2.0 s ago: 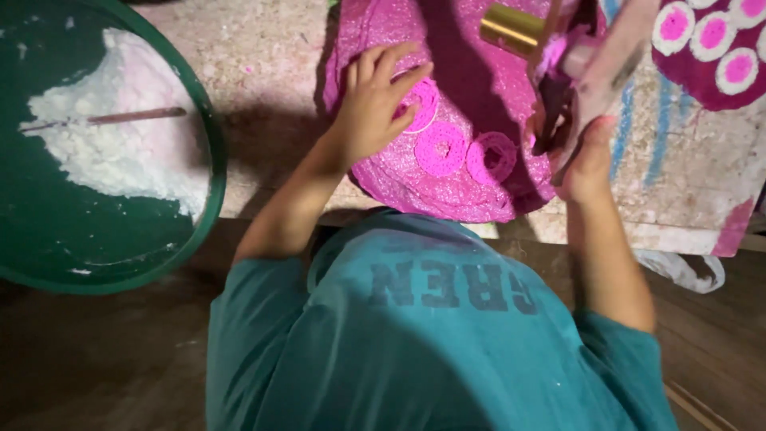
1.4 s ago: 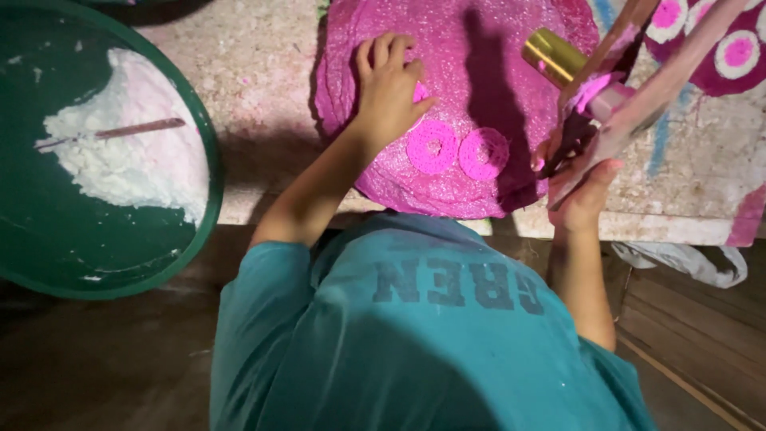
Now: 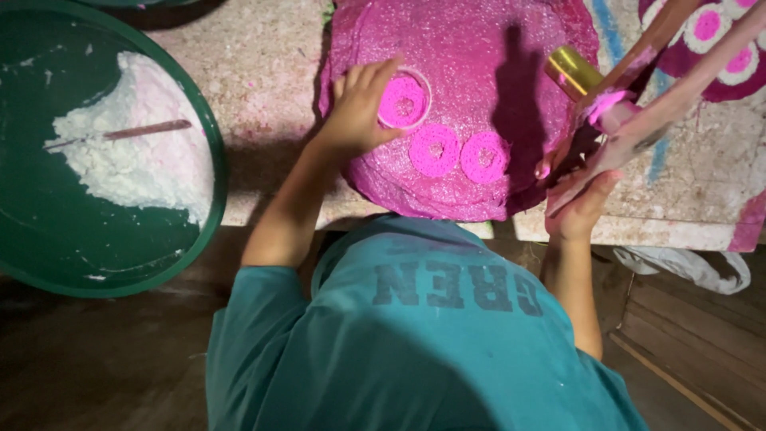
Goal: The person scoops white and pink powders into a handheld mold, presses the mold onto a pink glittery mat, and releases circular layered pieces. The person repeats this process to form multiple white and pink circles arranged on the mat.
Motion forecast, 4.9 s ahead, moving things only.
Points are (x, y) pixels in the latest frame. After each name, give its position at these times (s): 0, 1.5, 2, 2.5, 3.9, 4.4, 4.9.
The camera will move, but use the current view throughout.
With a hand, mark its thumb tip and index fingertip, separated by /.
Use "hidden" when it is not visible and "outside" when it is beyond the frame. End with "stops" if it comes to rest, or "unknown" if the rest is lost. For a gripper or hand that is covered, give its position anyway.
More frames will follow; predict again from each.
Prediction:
wooden hand press with brass nozzle: (614, 110) (437, 27) (416, 15) outside (321, 317) (61, 256) outside
thin white plastic ring: (403, 98) (393, 38) stops
right hand: (621, 178)/(578, 141) (475, 34)/(493, 79) (451, 34)/(467, 75) outside/(498, 11) (401, 305)/(394, 245) (193, 300)/(206, 244) outside

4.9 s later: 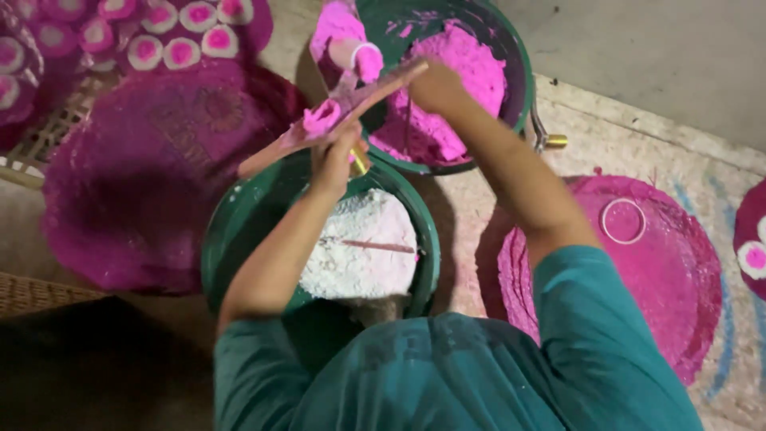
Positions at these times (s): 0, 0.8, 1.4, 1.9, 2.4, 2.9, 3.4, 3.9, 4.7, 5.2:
wooden hand press with brass nozzle: (335, 102) (341, 62) (343, 67) (407, 130) (406, 137) (390, 149) (393, 156) (358, 121) (338, 75) (474, 138)
wooden spatula coated in pink dough: (409, 110) (444, 103) (435, 138) (532, 97) (513, 147) (557, 143) (530, 166) (458, 136) (412, 154) (429, 127)
left hand: (356, 131)/(360, 132) (365, 77)/(361, 74) (364, 80)/(356, 74) (417, 143)/(413, 118) (413, 159)/(411, 131) (405, 166)/(404, 150) (404, 161)/(401, 127) (374, 126)/(370, 105) (355, 85)/(333, 54) (439, 194)/(452, 186)
right hand: (405, 73)/(408, 71) (460, 109)/(452, 101) (448, 141)/(433, 128) (489, 127)/(472, 120) (469, 164)/(460, 149) (513, 165)/(493, 151) (486, 177)/(479, 159) (491, 157)/(476, 123) (444, 165)/(434, 143) (569, 77)/(548, 20)

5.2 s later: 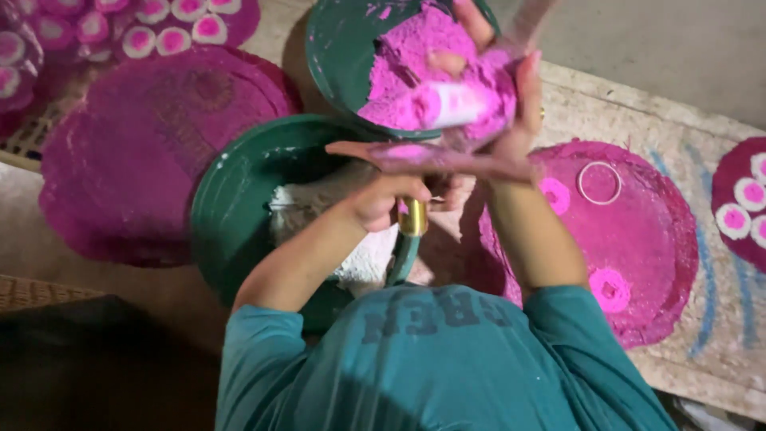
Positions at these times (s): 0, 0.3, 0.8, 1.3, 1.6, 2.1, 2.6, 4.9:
wooden hand press with brass nozzle: (449, 132) (456, 208) (548, 256) (743, 291) (741, 284) (709, 255) (702, 251) (586, 169)
thin white plastic ring: (600, 183) (600, 183) (600, 183) (600, 183) (600, 183) (600, 183) (563, 205) (620, 229)
round glittery pink mat: (592, 243) (592, 243) (592, 243) (589, 218) (592, 229) (620, 228) stops
wooden spatula coated in pink dough: (412, 114) (421, 97) (421, 97) (421, 97) (421, 97) hidden hidden hidden
left hand: (417, 190)/(431, 181) (444, 245)/(443, 219) (535, 284)/(543, 266) (529, 157)/(531, 155) (499, 213)/(498, 200) (542, 231)/(551, 216) (554, 220)/(561, 204) (520, 135)/(520, 132)
right hand: (542, 65)/(521, 1) (533, 225)/(534, 186) (592, 306)/(589, 244) (707, 349)/(693, 307) (705, 338)/(691, 303) (693, 318)/(679, 275) (706, 312)/(677, 270) (627, 187)/(616, 196)

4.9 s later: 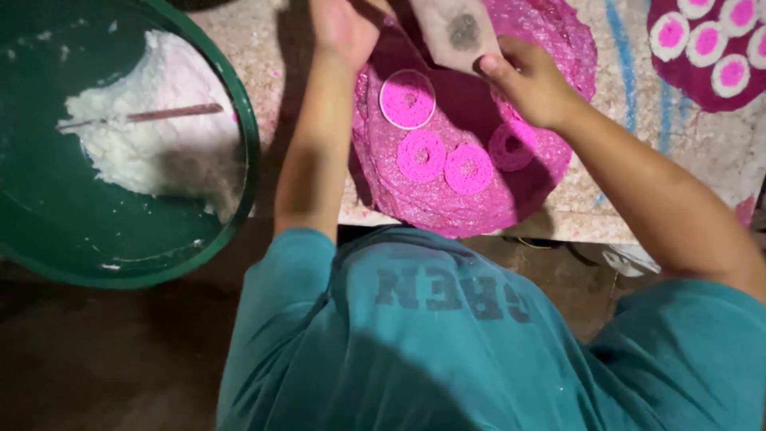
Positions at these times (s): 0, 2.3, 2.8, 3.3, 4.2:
wooden hand press with brass nozzle: (449, 30) (508, 91) (486, 84) (521, 70) (606, 145)
thin white plastic ring: (407, 99) (407, 99) (407, 99) (407, 99) (483, 135)
left hand: outside (409, 20)/(426, 39) unknown
right hand: (486, 59)/(481, 70) (545, 105)/(556, 133) (524, 104)/(530, 128) (553, 93)/(559, 117) (625, 194)/(575, 184)

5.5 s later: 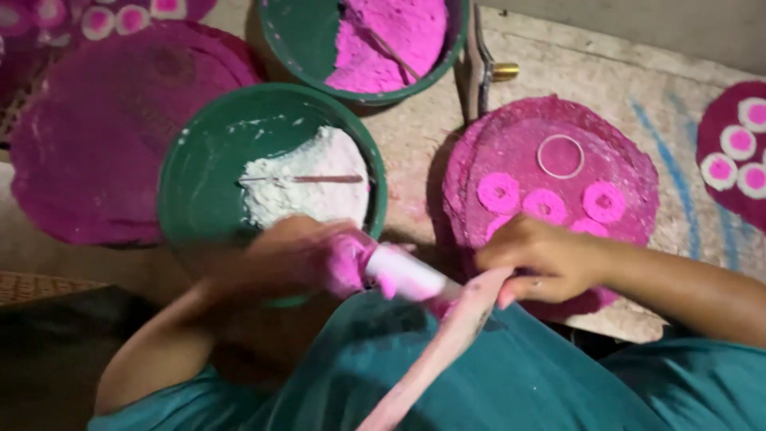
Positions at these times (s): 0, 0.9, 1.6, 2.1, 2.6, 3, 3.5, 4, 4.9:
wooden hand press with brass nozzle: (407, 278) (243, 73) (285, 66) (274, 50) (285, 69) (307, 88) (269, 56) (279, 65) (307, 103)
wooden spatula coated in pink dough: (383, 46) (369, 41) (402, 61) (391, 44) (408, 80) (407, 102) (358, 102) (374, 96) (430, 110)
left hand: (354, 273)/(374, 256) (256, 117)/(266, 114) (292, 108)/(300, 112) (280, 81)/(288, 82) (295, 74)/(267, 32) (318, 104)/(310, 75) (296, 82)/(290, 65) (306, 63)/(285, 38) (334, 128)/(328, 102)
right hand: (495, 306)/(504, 276) (367, 38)/(373, 34) (418, 81)/(405, 51) (413, 67)/(393, 36) (422, 90)/(392, 67) (401, 123)/(368, 97) (395, 141)/(362, 96) (393, 125)/(380, 98) (409, 127)/(394, 108)

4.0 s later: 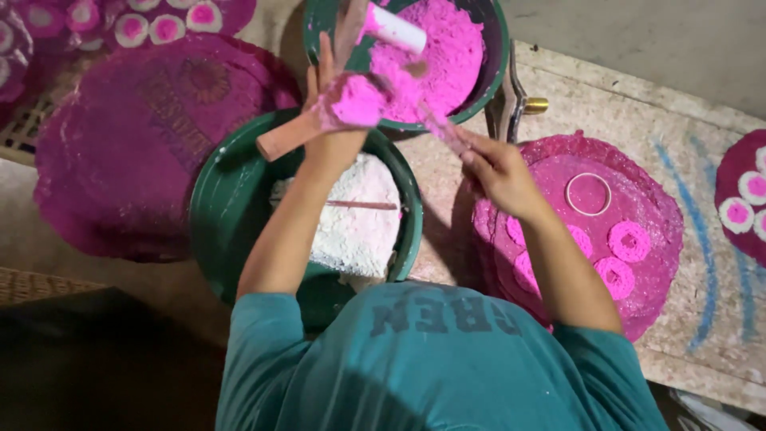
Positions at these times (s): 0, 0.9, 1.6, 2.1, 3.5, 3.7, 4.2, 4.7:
wooden hand press with brass nozzle: (347, 93) (368, 129) (363, 90) (362, 81) (558, 252) (599, 235) outside outside
round glittery pink mat: (579, 236) (579, 236) (579, 236) (579, 236) (579, 236) (579, 236) (565, 214) (607, 220)
wooden spatula coated in pink dough: (440, 129) (510, 157) (431, 95) (425, 122) (473, 88) (473, 88) hidden hidden
left hand: (373, 92)/(356, 67) (392, 156)/(387, 129) (385, 90)/(354, 39) (375, 80)/(373, 47) (547, 296)/(569, 292) (568, 266)/(579, 258) (503, 161)/(505, 155) (556, 257)/(527, 221)
right hand: (458, 160)/(446, 132) (489, 173)/(473, 152) (464, 135)/(453, 99) (442, 143)/(436, 115) (597, 296)/(637, 245) (640, 323)/(617, 258) (750, 333)/(754, 292) (744, 308)/(747, 273)

